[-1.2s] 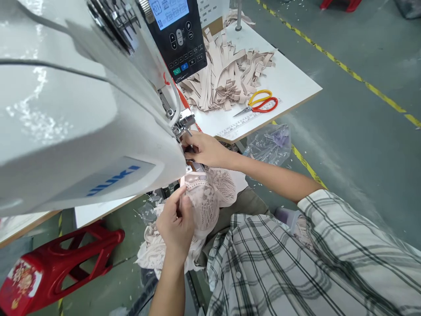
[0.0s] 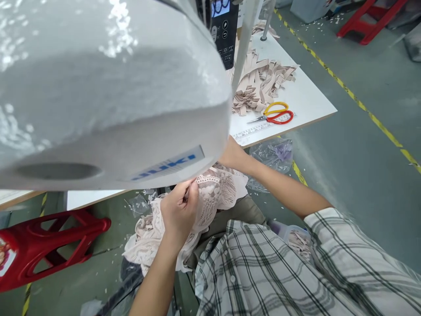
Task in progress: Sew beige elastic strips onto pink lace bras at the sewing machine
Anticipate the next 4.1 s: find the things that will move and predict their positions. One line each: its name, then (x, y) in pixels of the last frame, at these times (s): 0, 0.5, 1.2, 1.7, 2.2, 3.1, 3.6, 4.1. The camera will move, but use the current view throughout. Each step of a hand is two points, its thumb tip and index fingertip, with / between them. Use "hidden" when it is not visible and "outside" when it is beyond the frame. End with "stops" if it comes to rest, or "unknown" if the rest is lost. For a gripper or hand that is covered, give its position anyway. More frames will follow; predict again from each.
pink lace bra: (216, 191) (218, 193) (214, 195) (212, 196) (207, 195) (240, 219) (269, 222) (264, 237)
left hand: (193, 184)/(196, 178) (194, 184)/(198, 178) (189, 186)/(192, 180) (185, 186)/(188, 181) (181, 186)/(185, 184) (221, 230)/(222, 221) unknown
right hand: (203, 150)/(205, 149) (204, 149)/(204, 149) (204, 152)/(202, 151) (200, 151)/(199, 152) (195, 153)/(199, 155) (246, 272)/(235, 254) (246, 274)/(241, 247) (239, 253)/(239, 241)

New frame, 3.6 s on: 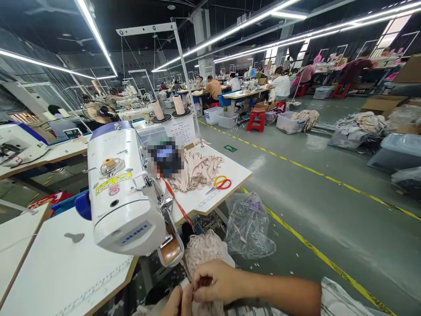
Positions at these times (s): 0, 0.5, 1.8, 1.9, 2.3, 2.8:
pink lace bra: (207, 262) (207, 277) (188, 287) (189, 284) (187, 282) (188, 272)
right hand: (191, 307)/(195, 296) (190, 296)/(194, 291) (182, 283)/(189, 283) (182, 282)/(189, 282) (184, 283)/(189, 279) (187, 281)/(189, 286)

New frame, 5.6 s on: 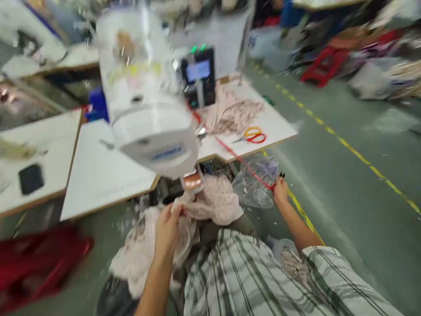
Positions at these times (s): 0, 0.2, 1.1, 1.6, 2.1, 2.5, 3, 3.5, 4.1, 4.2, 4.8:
pink lace bra: (214, 202) (204, 207) (198, 206) (199, 204) (200, 203) (200, 202) (202, 202) stops
black thread snips on red cord: (281, 179) (251, 184) (189, 212) (192, 211) (192, 209) (192, 210) (194, 211) (195, 213) stops
left hand: (185, 205)/(184, 209) (181, 206)/(182, 210) (183, 212)/(187, 213) (185, 211)/(188, 212) (185, 209)/(189, 211) (185, 211)/(188, 213) (187, 213)/(190, 215) (190, 211)/(192, 213) stops
right hand: (268, 171)/(266, 173) (243, 185)/(247, 186) (189, 208)/(192, 221) (189, 206)/(192, 219) (190, 205)/(193, 218) (190, 206)/(193, 218) (191, 208)/(197, 218) (192, 209)/(198, 219) stops

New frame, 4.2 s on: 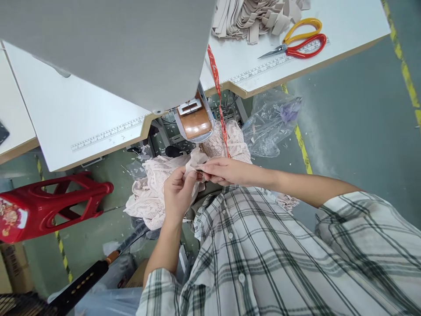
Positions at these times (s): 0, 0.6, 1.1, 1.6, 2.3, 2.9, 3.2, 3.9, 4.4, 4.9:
pink lace bra: (214, 154) (215, 154) (210, 158) (212, 160) (212, 160) (214, 158) (214, 159) (209, 161) stops
black thread snips on red cord: (201, 171) (203, 174) (216, 158) (216, 162) (217, 170) (215, 169) (215, 167) (222, 164) (213, 162) (210, 163)
right hand: (196, 166)/(208, 178) (194, 168)/(210, 180) (201, 176)/(203, 168) (200, 174)/(203, 175) (203, 175)/(206, 185) (203, 175)/(205, 183) (204, 174)/(206, 182) (209, 169)/(212, 175) (205, 169)/(207, 163) (200, 168)/(205, 164)

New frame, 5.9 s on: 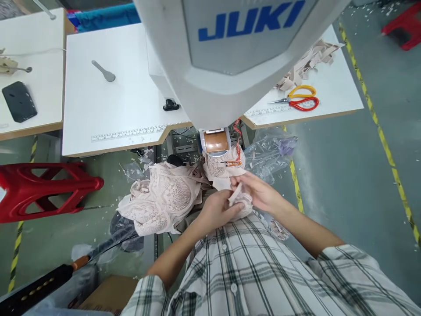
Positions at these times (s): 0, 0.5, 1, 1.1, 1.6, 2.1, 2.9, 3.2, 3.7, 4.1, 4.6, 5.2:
pink lace bra: (229, 183) (240, 188) (238, 172) (245, 170) (254, 175) (240, 176) (237, 179) (241, 171) (240, 174) (238, 177) (242, 174) (238, 175)
left hand: (240, 204)/(234, 203) (227, 202)/(216, 212) (196, 170)/(191, 171) (194, 169)/(188, 170) (243, 179)/(243, 174) (231, 178)/(230, 185) (221, 181)/(225, 181) (222, 183)/(228, 185) (223, 170)/(224, 171) (221, 168)/(225, 170) (227, 169)/(232, 167) (228, 165)/(231, 166)
right hand: (238, 176)/(239, 179) (313, 141)/(326, 151) (364, 113)/(353, 119) (365, 112)/(358, 120) (257, 170)/(252, 171) (231, 183)/(228, 180) (231, 191)/(227, 193) (234, 194)/(229, 196) (229, 179)/(227, 186) (228, 173)/(223, 176) (236, 161)/(237, 170) (235, 169)/(230, 171)

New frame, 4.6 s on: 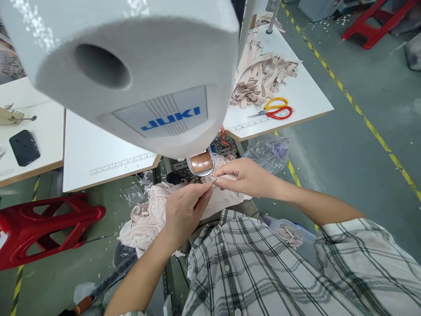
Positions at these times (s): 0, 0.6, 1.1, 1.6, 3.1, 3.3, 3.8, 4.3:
pink lace bra: (222, 193) (221, 193) (219, 184) (210, 183) (223, 166) (224, 166) (222, 167) (216, 171)
left hand: (208, 191)/(213, 188) (210, 186)/(214, 186) (192, 176)/(199, 170) (186, 179)/(196, 166) (198, 167)/(201, 163) (200, 168)/(201, 161) (200, 169)/(199, 158) (187, 172)/(187, 173)
right hand: (216, 181)/(219, 189) (217, 188)/(214, 191) (207, 162)/(213, 169) (206, 163)/(198, 161) (210, 147)/(199, 147) (210, 146)/(202, 148) (210, 148)/(202, 146) (214, 153)/(211, 146)

